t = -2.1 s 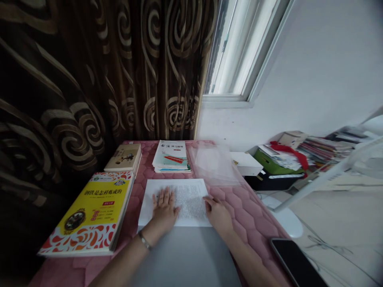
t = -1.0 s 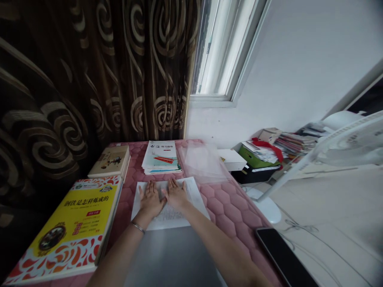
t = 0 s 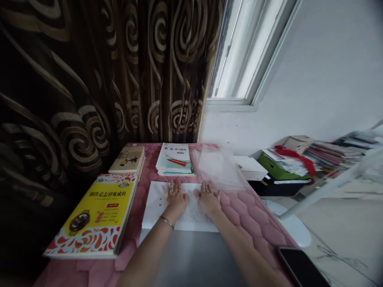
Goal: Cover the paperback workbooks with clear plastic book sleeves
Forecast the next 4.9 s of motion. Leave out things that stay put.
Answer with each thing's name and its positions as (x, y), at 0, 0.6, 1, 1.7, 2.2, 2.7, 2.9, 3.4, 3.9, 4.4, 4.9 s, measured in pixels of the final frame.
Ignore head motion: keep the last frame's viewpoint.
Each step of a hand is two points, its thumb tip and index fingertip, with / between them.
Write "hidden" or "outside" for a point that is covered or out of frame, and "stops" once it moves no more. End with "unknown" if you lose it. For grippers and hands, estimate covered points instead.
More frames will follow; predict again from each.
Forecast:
left hand: (184, 193)/(178, 182) (169, 191)/(168, 182) (170, 192)/(170, 182) (156, 205)/(153, 196) (153, 214)/(152, 203) (153, 215)/(152, 204) (153, 215)/(152, 206) (153, 214)/(152, 211) (152, 214)/(152, 204) (154, 211)/(153, 202) (217, 212)/(210, 197)
right hand: (195, 190)/(203, 183) (194, 189)/(201, 182) (175, 190)/(178, 183) (200, 192)/(205, 185) (150, 195)/(159, 190) (150, 187)/(158, 187) (148, 193)/(156, 192) (149, 191)/(155, 193) (155, 186)/(159, 181) (208, 210)/(203, 203) (212, 194)/(213, 193)

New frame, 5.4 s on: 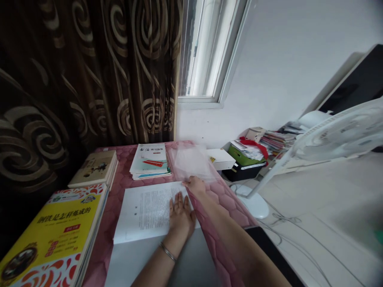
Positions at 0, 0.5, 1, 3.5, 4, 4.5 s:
white and teal calligraphy workbook in a clear sleeve: (158, 236) (158, 236) (158, 236) (172, 228) (174, 225) (155, 231)
left hand: (193, 211)/(186, 197) (194, 211)/(186, 197) (194, 211)/(186, 196) (110, 243)/(124, 235) (112, 240)/(124, 227) (115, 239)/(125, 224)
right hand: (184, 184)/(190, 184) (182, 180)/(187, 180) (185, 189)/(189, 190) (210, 200)/(217, 208) unknown

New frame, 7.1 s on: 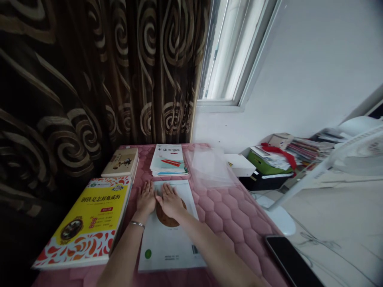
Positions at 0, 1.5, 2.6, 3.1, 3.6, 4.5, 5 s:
white and teal calligraphy workbook in a clear sleeve: (171, 220) (171, 220) (179, 226) (190, 213) (177, 216) (176, 213) (176, 213)
left hand: (154, 192)/(153, 182) (160, 252)/(163, 229) (172, 219)/(172, 217) (157, 205)/(160, 207) (154, 205)/(155, 210) (179, 207)/(177, 194) (176, 227)/(180, 211)
right hand: (160, 194)/(165, 185) (169, 239)/(171, 220) (163, 191)/(165, 201) (190, 188)/(182, 182) (195, 205)/(188, 200) (194, 203)/(191, 195) (184, 220)/(180, 206)

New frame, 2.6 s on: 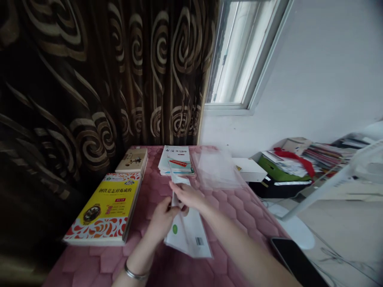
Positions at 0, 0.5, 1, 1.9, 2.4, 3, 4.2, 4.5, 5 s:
white and teal calligraphy workbook in a clear sleeve: (184, 217) (194, 205) (182, 211) (182, 208) stops
left hand: (178, 209)/(178, 208) (164, 198)/(167, 201) (161, 200)/(162, 205) (185, 204)/(183, 191) (182, 220)/(185, 207) (154, 227)/(158, 219) (158, 233)/(156, 222) (156, 235)/(164, 229) (155, 235)/(165, 228)
right hand: (171, 185)/(172, 195) (195, 182)/(188, 177) (200, 202)/(194, 197) (199, 201)/(197, 193) (189, 214)/(185, 202) (215, 234)/(207, 227) unknown

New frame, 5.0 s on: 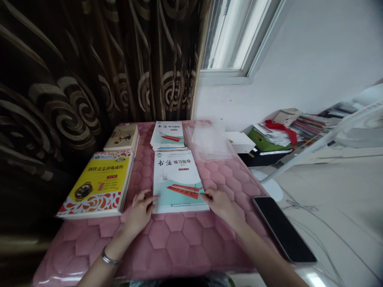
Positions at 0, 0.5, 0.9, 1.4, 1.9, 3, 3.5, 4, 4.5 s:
white and teal calligraphy workbook in a clear sleeve: (177, 180) (177, 180) (177, 180) (177, 180) (177, 180) (178, 180) (168, 192) (179, 174) (179, 172)
left hand: (150, 205)/(159, 199) (170, 214)/(175, 208) (155, 214)/(160, 211) (155, 214)/(161, 207) (169, 212)/(175, 208) unknown
right hand: (202, 195)/(206, 201) (177, 217)/(177, 212) (199, 210)/(197, 209) (205, 209)/(201, 208) (179, 212)/(178, 210) (186, 189)/(184, 188) (181, 160)/(184, 160) (204, 164)/(204, 169) (204, 165)/(205, 170)

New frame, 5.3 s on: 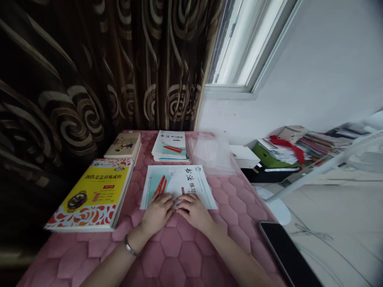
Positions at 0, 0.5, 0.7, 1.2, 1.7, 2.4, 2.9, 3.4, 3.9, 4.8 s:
white and teal calligraphy workbook in a clear sleeve: (178, 186) (178, 186) (178, 186) (178, 186) (178, 186) (178, 185) (175, 191) (172, 207) (173, 194) (174, 192)
left hand: (171, 209)/(176, 205) (147, 208)/(154, 204) (144, 206)/(154, 203) (168, 210)/(171, 203) (148, 206)/(158, 204) (170, 207)/(175, 203) (162, 205)/(168, 204) (143, 196)/(149, 193) (151, 185)/(154, 181) (168, 226)/(173, 220)
right hand: (178, 210)/(177, 211) (211, 206)/(207, 205) (213, 205)/(209, 204) (182, 211)/(183, 204) (192, 206)/(188, 204) (193, 180)/(187, 178) (179, 171)/(180, 171) (189, 200)/(193, 202) (193, 188)/(191, 188) (186, 222)/(178, 219)

